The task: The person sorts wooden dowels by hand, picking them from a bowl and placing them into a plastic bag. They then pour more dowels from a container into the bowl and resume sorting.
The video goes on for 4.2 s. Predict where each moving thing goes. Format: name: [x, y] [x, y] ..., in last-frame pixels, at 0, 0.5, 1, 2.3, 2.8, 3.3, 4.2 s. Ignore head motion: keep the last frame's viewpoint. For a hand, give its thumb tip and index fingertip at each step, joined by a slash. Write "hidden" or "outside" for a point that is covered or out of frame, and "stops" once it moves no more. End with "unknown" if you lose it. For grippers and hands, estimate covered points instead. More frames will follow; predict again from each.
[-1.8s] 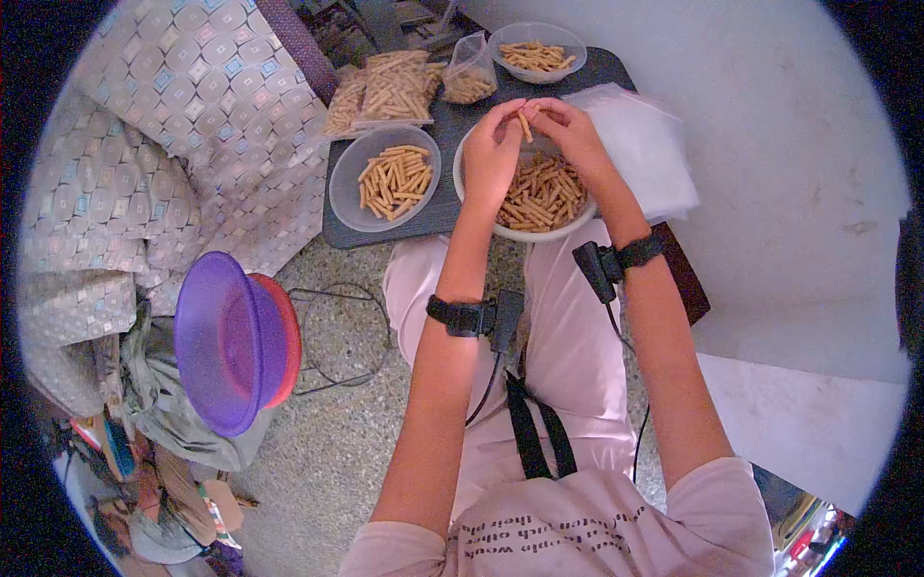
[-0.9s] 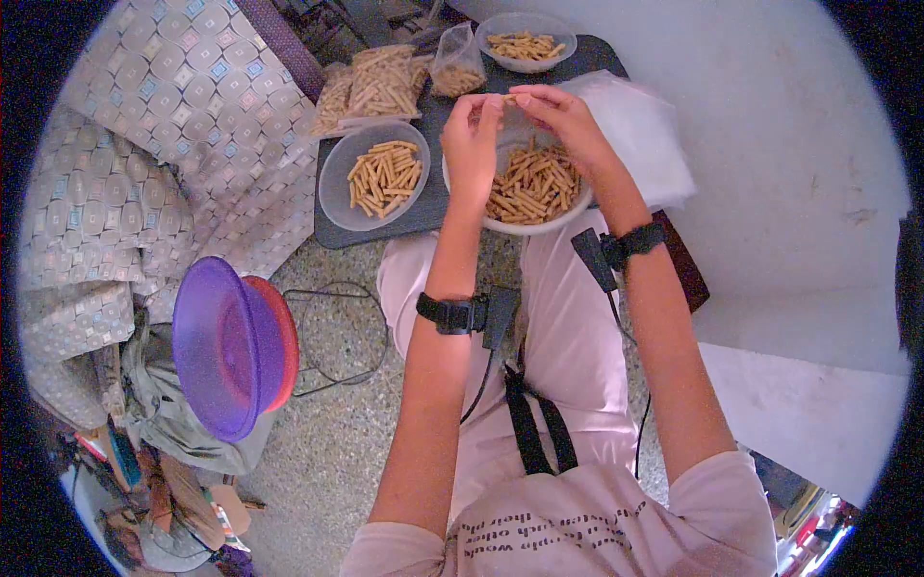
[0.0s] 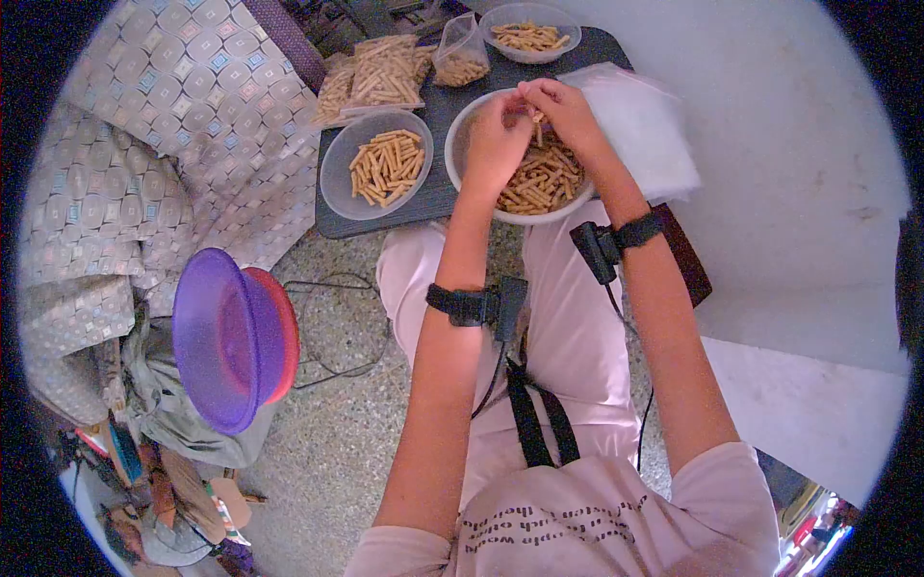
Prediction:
short wooden dowel: [539, 128] [554, 120] [545, 99] hidden hidden hidden hidden
short wooden dowel: hidden hidden hidden hidden [509, 109] [477, 106] [408, 105]
left hand: [525, 113]/[519, 94] [546, 123]/[536, 116] [528, 102]/[524, 96] [399, 113]/[383, 116] [482, 103]/[480, 85] [526, 105]/[517, 96] [403, 118]/[402, 119]
right hand: [526, 89]/[518, 98] [543, 72]/[524, 88] [545, 71]/[528, 80] [497, 146]/[501, 131] [504, 118]/[500, 111] [521, 106]/[512, 97] [510, 127]/[511, 106]

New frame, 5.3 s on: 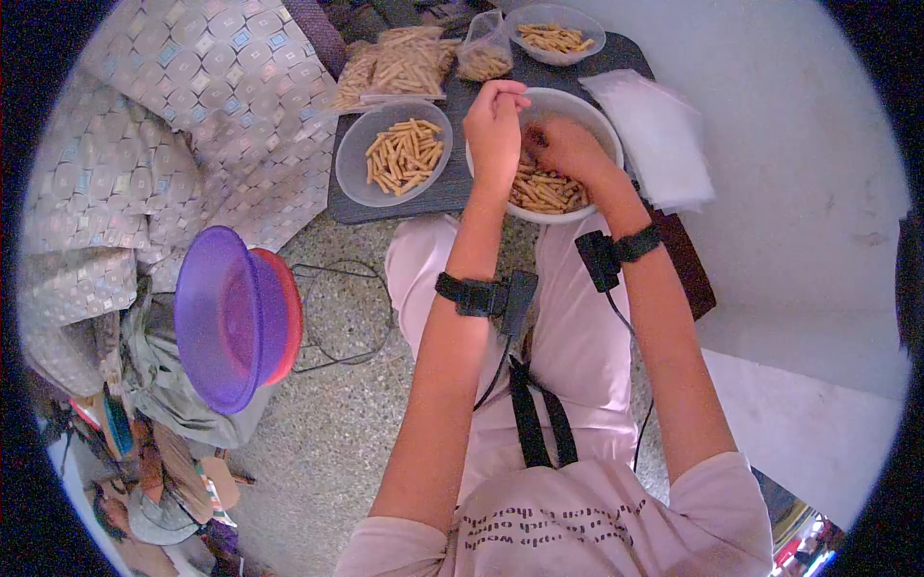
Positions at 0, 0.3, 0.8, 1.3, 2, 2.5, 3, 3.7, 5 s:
translucent plastic bowl: [394, 151] [394, 151] [394, 151] [394, 151] [394, 151] [374, 146] outside [480, 4] [515, 11]
clear zip bag of dowels: [484, 50] [484, 50] [484, 50] [484, 50] [478, 48] [484, 17] [578, 40] [543, 110] [548, 110]
left hand: [507, 94]/[518, 90] [524, 95]/[526, 81] [541, 100]/[538, 91] [534, 85]/[537, 87] [338, 169]/[320, 163] [347, 184]/[333, 165] [333, 60]/[318, 19] [418, 51]/outside [440, 54]/outside
right hand: [530, 141]/[527, 131] [545, 102]/[540, 95] [566, 82]/[559, 75] [550, 91]/[542, 97] [466, 91]/[506, 25] outside [540, 59]/[619, 21] [497, 118]/[580, 56] [499, 117]/[598, 60]

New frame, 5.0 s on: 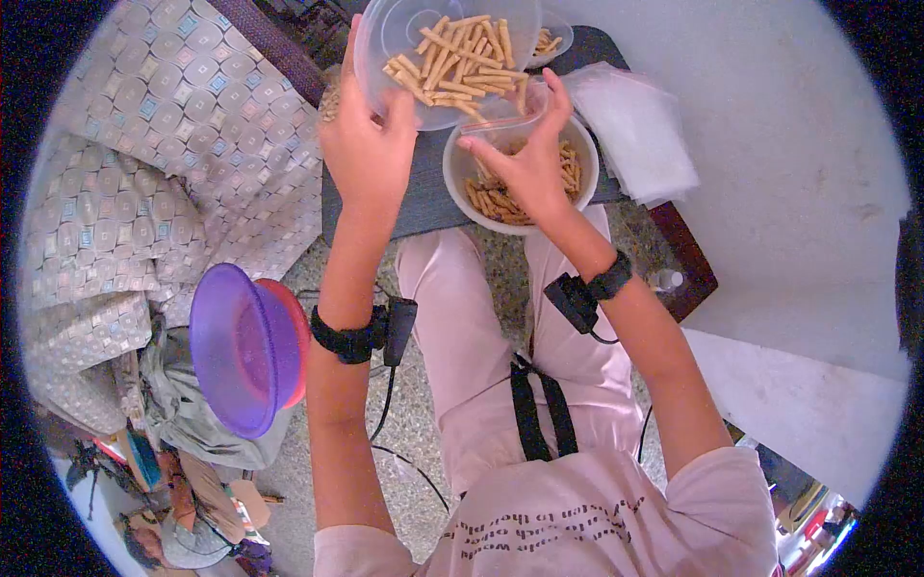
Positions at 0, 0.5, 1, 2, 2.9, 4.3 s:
translucent plastic bowl: [449, 50] [449, 51] [475, 42] [376, 177] [370, 185] [370, 185]
clear zip bag of dowels: [505, 133] [502, 133] [500, 133] [488, 129] [495, 141] [460, 57]
left hand: [395, 94]/[358, 37] [399, 94]/[359, 29] [410, 89]/[390, 20] [350, 211]/[327, 211] [447, 116]/[442, 110] [442, 17]/[440, 20]
right hand: [464, 142]/[553, 71] [461, 145]/[547, 74] [462, 143]/[546, 70] [487, 141]/[533, 64] [531, 105]/[526, 105] [489, 202]/[499, 157]

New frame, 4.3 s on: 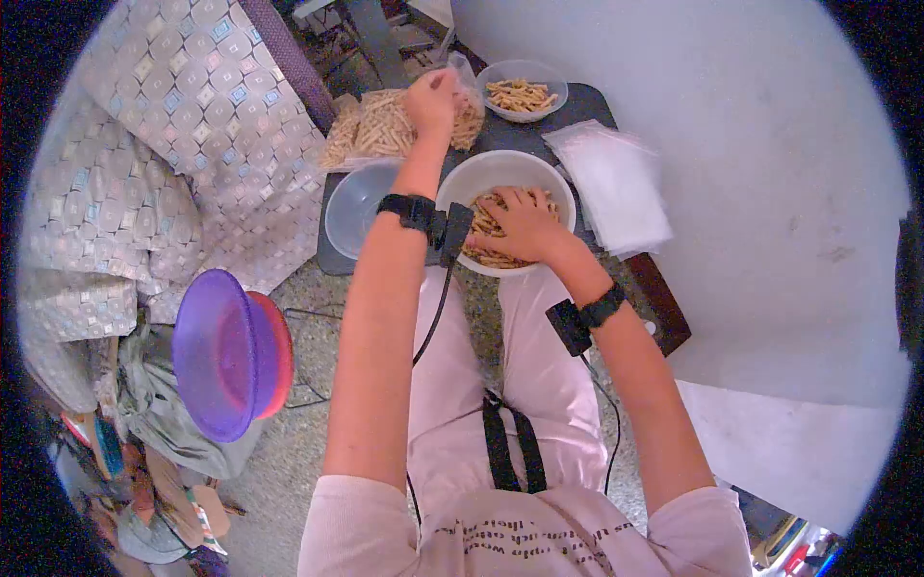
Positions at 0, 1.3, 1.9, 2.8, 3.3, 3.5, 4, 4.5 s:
short wooden dowel: hidden [465, 156] [378, 226] stops
short wooden dowel: hidden hidden hidden [514, 167] [508, 150] [462, 144] [423, 182] [385, 222]
left hand: [451, 68]/[449, 70] [461, 154]/[464, 159] [413, 162]/[398, 152] [510, 177]/[511, 168] [511, 167]/[512, 160] [472, 148]/[474, 149] [394, 163]/[378, 152] [478, 154]/[494, 146]
right hand: [474, 244]/[487, 203] [501, 208]/[502, 185] [493, 195]/[492, 187] [513, 171]/[517, 162] [517, 172]/[514, 169] [506, 182]/[504, 172] [493, 215]/[498, 195] [535, 155]/[533, 150]

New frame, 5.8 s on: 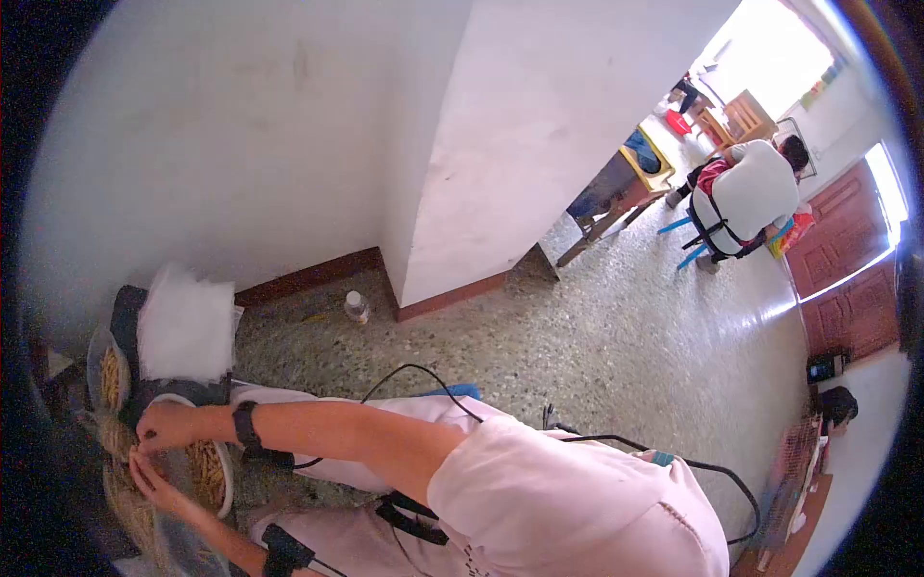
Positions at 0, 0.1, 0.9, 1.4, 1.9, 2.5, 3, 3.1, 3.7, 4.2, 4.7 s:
left hand: [137, 461]/[131, 450] [134, 471]/[129, 465] [137, 531]/[130, 520] [140, 463]/[133, 450] [136, 460]/[131, 453] [139, 460]/[145, 455] [187, 541]/[174, 545] [196, 551]/[180, 553] [141, 478]/[134, 467] [137, 459]/[136, 443] [137, 461]/[133, 448]
right hand: [149, 454]/[151, 442] [151, 453]/[153, 443] [209, 486]/[194, 484] [157, 457]/[151, 446] [149, 463]/[153, 453] [160, 453]/[164, 446] [197, 480]/[178, 459] [207, 487]/[186, 465] [212, 488]/[204, 467] [167, 469]/[163, 455] [148, 458]/[143, 446]

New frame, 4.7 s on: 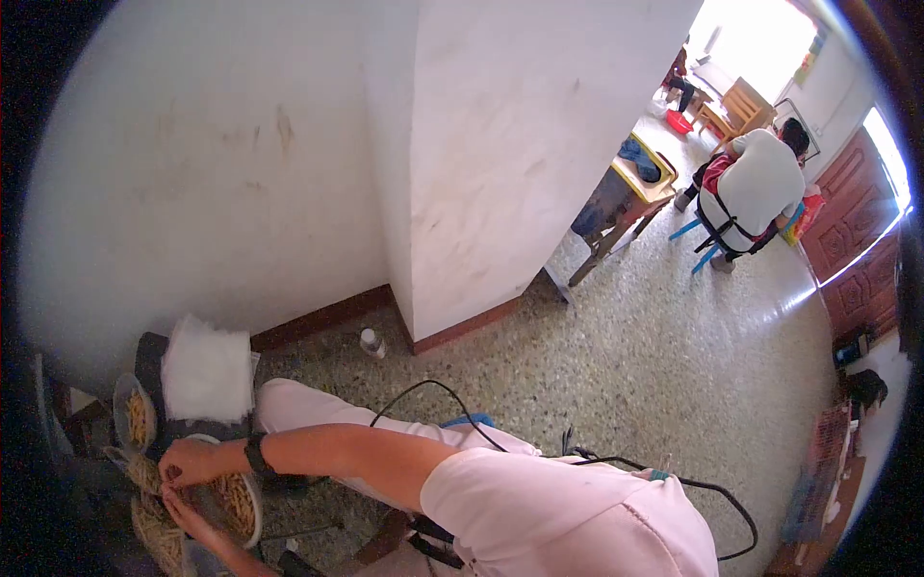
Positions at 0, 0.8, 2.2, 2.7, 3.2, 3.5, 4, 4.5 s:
left hand: [165, 493]/[161, 480] [158, 506]/[153, 493] [157, 503]/[163, 496] [156, 532]/[160, 524] [155, 513]/[159, 510] [165, 530]/[161, 543] [159, 542]/[153, 545] [172, 482]/[167, 480]
right hand: [176, 489]/[171, 479] [169, 483]/[164, 472] [164, 445]/[163, 444] [158, 425]/[155, 422] [203, 471]/[193, 464] [191, 465]/[185, 457] [157, 468]/[169, 467] [156, 471]/[156, 467]

